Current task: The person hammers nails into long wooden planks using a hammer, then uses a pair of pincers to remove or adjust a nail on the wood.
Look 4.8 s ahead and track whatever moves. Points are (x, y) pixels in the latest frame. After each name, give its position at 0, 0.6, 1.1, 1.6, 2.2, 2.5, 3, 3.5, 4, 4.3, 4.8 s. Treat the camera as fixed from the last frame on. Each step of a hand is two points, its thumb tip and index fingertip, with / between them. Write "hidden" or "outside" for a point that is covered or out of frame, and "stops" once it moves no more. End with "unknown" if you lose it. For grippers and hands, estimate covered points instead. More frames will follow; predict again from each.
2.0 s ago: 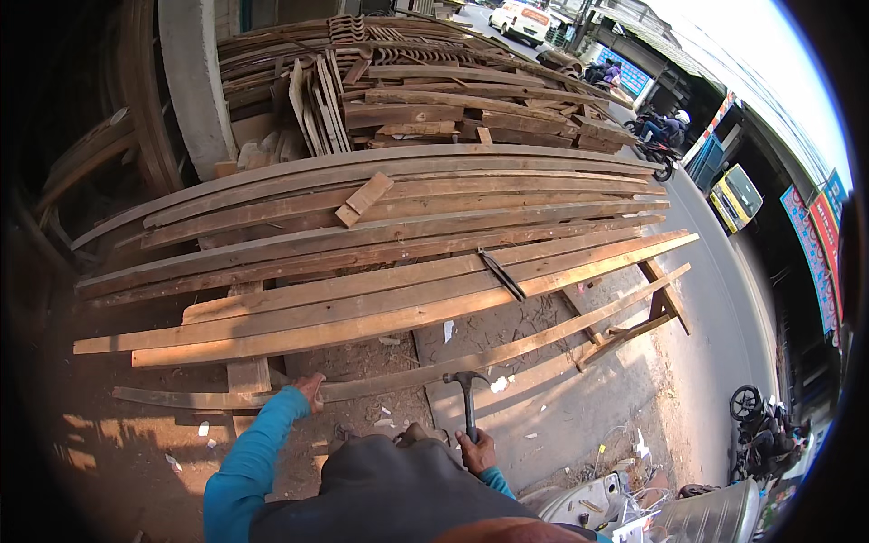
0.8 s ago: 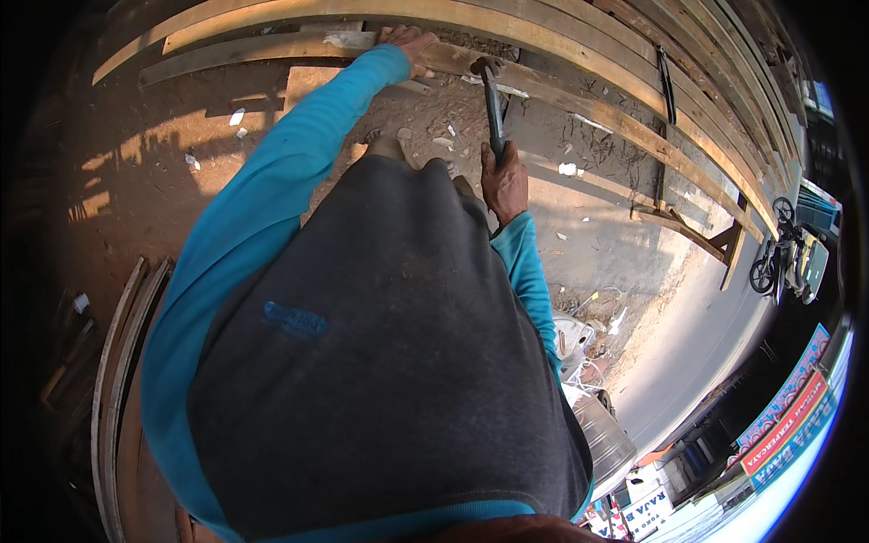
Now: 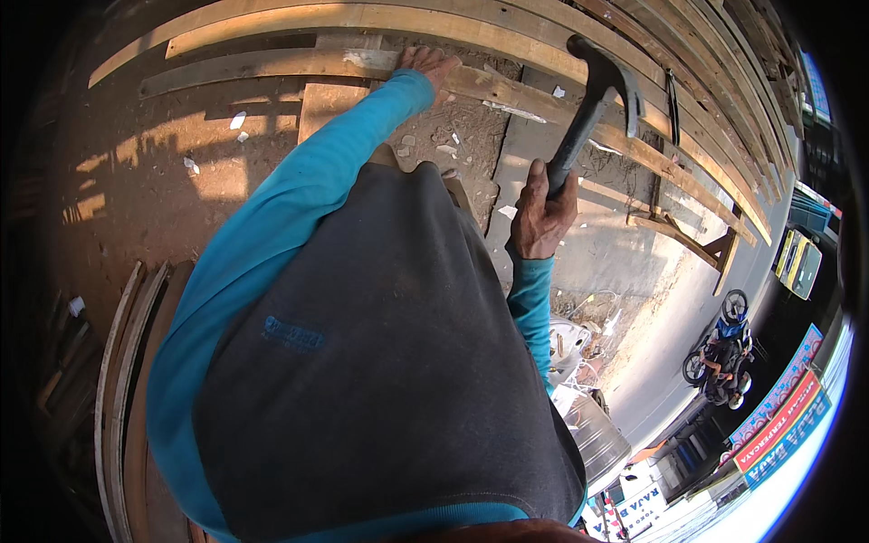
claw hammer: (580, 129) (526, 140) (500, 145) (468, 151) (416, 153) (414, 159) (310, 79) (284, 78) (271, 87) (248, 62) (221, 67)
long narrow wooden plank: (536, 103) (511, 95) (473, 85) (473, 88) (428, 109) (414, 116) (423, 111) (458, 115) (455, 120) (428, 111) (463, 125)
left hand: (447, 98)/(455, 62) (462, 105)/(469, 63) (282, 98)/(266, 88) (219, 89)/(219, 50) (207, 114)/(203, 83) (206, 127)/(199, 98) (214, 111)/(215, 80) (222, 108)/(226, 79) (219, 115)/(228, 80) (208, 113)/(217, 82) (219, 111)/(228, 81)
right hand: (539, 164)/(543, 175) (497, 168)/(502, 180) (478, 173)/(488, 177) (446, 156)/(445, 171) (379, 179)/(384, 194) (383, 184)/(388, 197) (292, 115)/(309, 127) (278, 93)/(288, 106) (263, 112)/(275, 118) (244, 94)/(267, 81) (249, 83)/(248, 65)

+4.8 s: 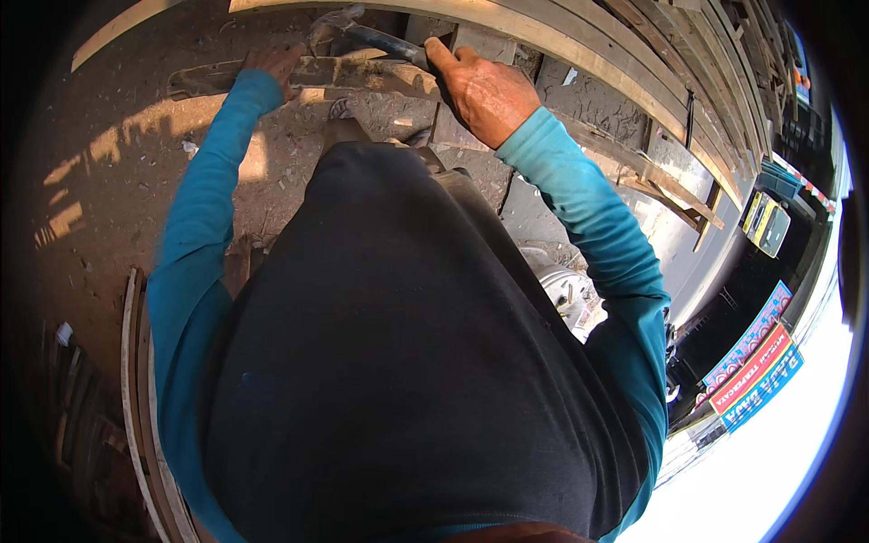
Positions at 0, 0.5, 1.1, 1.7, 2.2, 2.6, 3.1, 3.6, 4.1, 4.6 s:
claw hammer: (394, 46) (428, 59) (444, 96) (498, 90) (533, 87) (424, 105) (428, 106) (520, 145) (555, 164) (538, 103)
long narrow wooden plank: (557, 126) (498, 100) (522, 109) (542, 116) (554, 115) (531, 105) (529, 101) (537, 112) (554, 117) (535, 87)
left hand: (286, 89)/(296, 53) (295, 92)/(306, 50) (294, 92)/(304, 50) (289, 86)/(308, 42) (292, 90)/(309, 43) (279, 72)/(301, 32) (287, 72)/(304, 29) (300, 75)/(323, 40) (303, 68)/(307, 43) (305, 76)/(311, 28)
right hand: (450, 81)/(446, 59) (486, 77)/(467, 47) (450, 144)/(464, 142) (460, 144)/(475, 143) (478, 136)/(489, 144) (424, 143)/(440, 140) (427, 145)/(442, 143) (533, 176)/(517, 148) (538, 170)/(556, 150) (605, 68)/(597, 67)

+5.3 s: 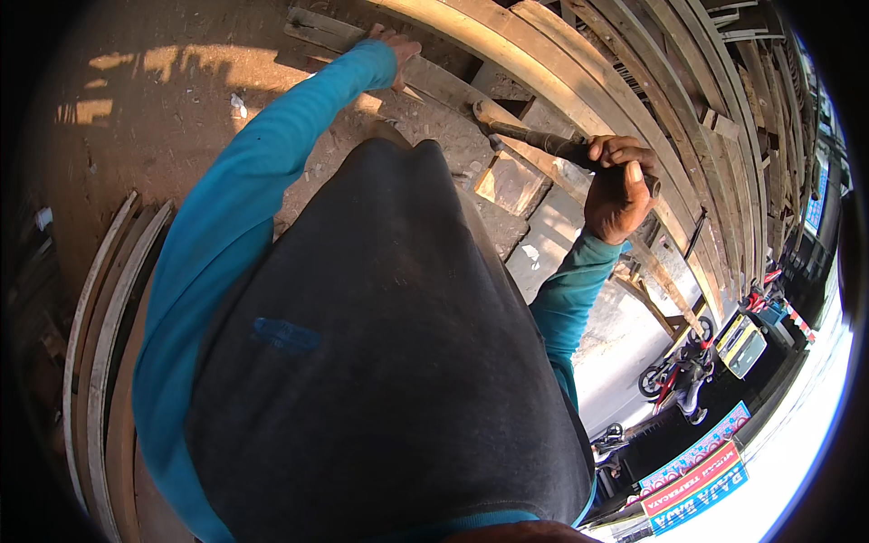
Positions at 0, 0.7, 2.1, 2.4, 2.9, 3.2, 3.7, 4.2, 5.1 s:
claw hammer: (557, 145) (607, 171) (557, 331) (576, 336) (629, 329) (663, 307) (678, 278) (687, 264) (695, 271)
long narrow wooden plank: (563, 176) (557, 170) (620, 225) (613, 216) (606, 199) (608, 201) (591, 202) (598, 212) (597, 211)
left hand: (395, 89)/(412, 50) (404, 91)/(435, 42) (621, 224)/(628, 208) (571, 208)/(611, 191) (572, 189)/(572, 173) (579, 185)/(571, 172) (571, 191)/(566, 184) (572, 210)/(588, 191) (570, 211)/(585, 186)
right hand: (636, 161)/(619, 162) (679, 188)/(654, 193) (576, 320)/(564, 331) (594, 331)/(581, 337) (644, 330)/(630, 332) (677, 313)/(663, 311) (688, 285)/(675, 286) (715, 263)/(697, 268) (725, 273)/(710, 280)

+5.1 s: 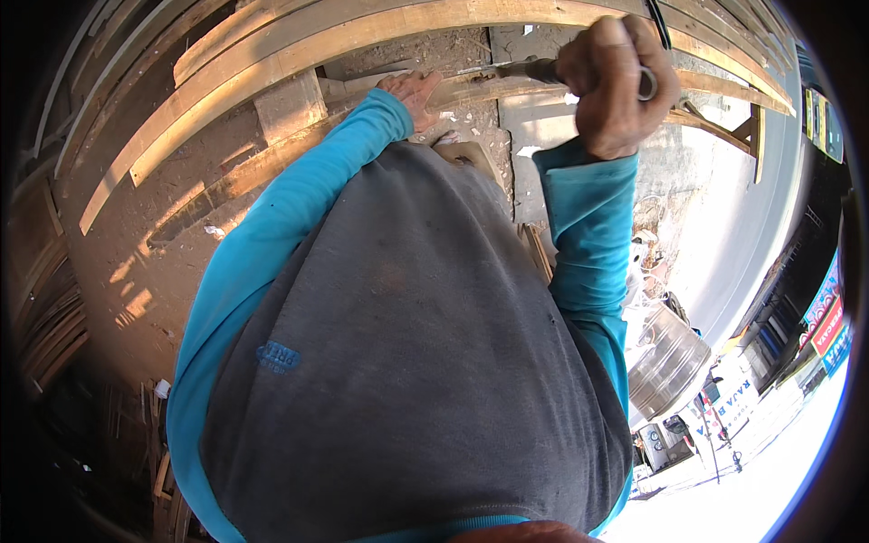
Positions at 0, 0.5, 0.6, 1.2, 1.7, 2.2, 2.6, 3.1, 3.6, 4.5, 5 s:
claw hammer: (550, 71) (648, 88) (637, 73) (667, 95) (640, 97) (679, 141) (681, 171) (688, 196) (689, 186) (759, 175) (753, 152)
long narrow wooden plank: (475, 88) (500, 83) (504, 82) (501, 75) (502, 79) (519, 72) (554, 72) (574, 77) (576, 98) stops
left hand: (436, 118)/(436, 76) (443, 108)/(440, 71) (434, 113)/(429, 72) (432, 106)/(430, 67) (442, 105)/(438, 70) (441, 108)/(443, 69) (565, 116)/(577, 103) (599, 88)/(587, 45) (574, 118)/(562, 85) (570, 120)/(572, 85) (566, 121)/(561, 86)
right hand: (638, 13)/(619, 59) (703, 51)/(684, 73) (664, 15)/(649, 43) (707, 48)/(693, 71) (695, 37)/(690, 67) (752, 175)/(736, 180) (752, 220)/(735, 223) (724, 199)/(714, 209) (721, 183)/(711, 191) (786, 183)/(773, 186) (776, 173)/(764, 171)

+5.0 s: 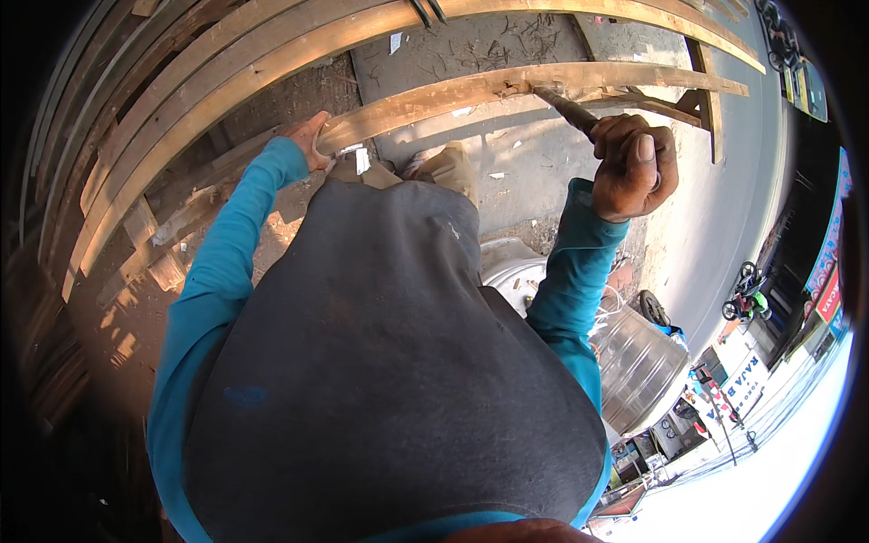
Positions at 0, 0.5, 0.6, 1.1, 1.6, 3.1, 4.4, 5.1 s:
claw hammer: (577, 115) (637, 113) (650, 109) (599, 144) (624, 94) (650, 75) (699, 90) (653, 117)
long narrow wooden plank: (350, 129) (353, 116) (354, 111) (347, 117) (355, 118) (370, 117) (527, 87) (442, 94)
left hand: (327, 169)/(327, 128) (314, 155)/(313, 120) (319, 146)/(319, 108) (311, 150)/(309, 116) (321, 153)/(316, 117) (339, 149)/(332, 115) (533, 51)/(525, 54) (438, 120)/(428, 81)
right hand: (649, 141)/(624, 144) (707, 97)/(688, 114) (705, 80)/(687, 101) (637, 81)/(635, 98) (657, 50)/(646, 72) (673, 43)/(670, 63) (730, 88)/(717, 91) (654, 107)/(659, 119)

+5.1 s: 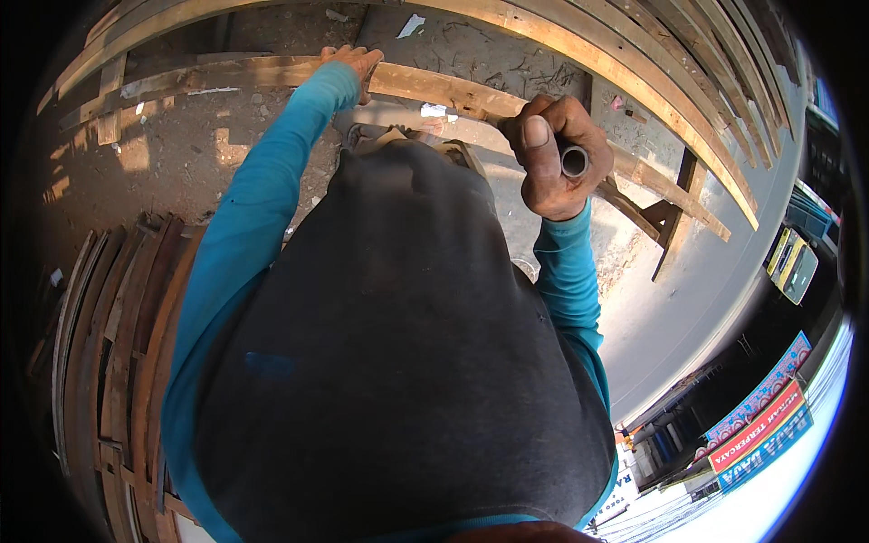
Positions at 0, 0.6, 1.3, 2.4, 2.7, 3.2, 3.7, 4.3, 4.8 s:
claw hammer: (523, 136) (542, 133) (569, 137) (619, 170) (636, 177) (643, 181) (569, 190) (488, 200) (501, 248)
long narrow wooden plank: (380, 77) (360, 75) (344, 68) (409, 80) (416, 81) (451, 96) (345, 78) (326, 79) (366, 89)
left hand: (363, 99)/(375, 60) (369, 102)/(378, 68) (372, 97)/(381, 65) (465, 99)/(493, 78) (478, 74)/(489, 61) (455, 122)/(482, 87) (322, 88)/(346, 53) (307, 96)/(310, 87) unknown
right hand: (522, 119)/(536, 144) (638, 127)/(608, 154) (686, 142)/(656, 159) (682, 198)/(662, 206) (683, 203)/(654, 205) (685, 198)/(656, 199) (657, 251)/(620, 249) (550, 161)/(531, 184) (507, 224)/(491, 240)

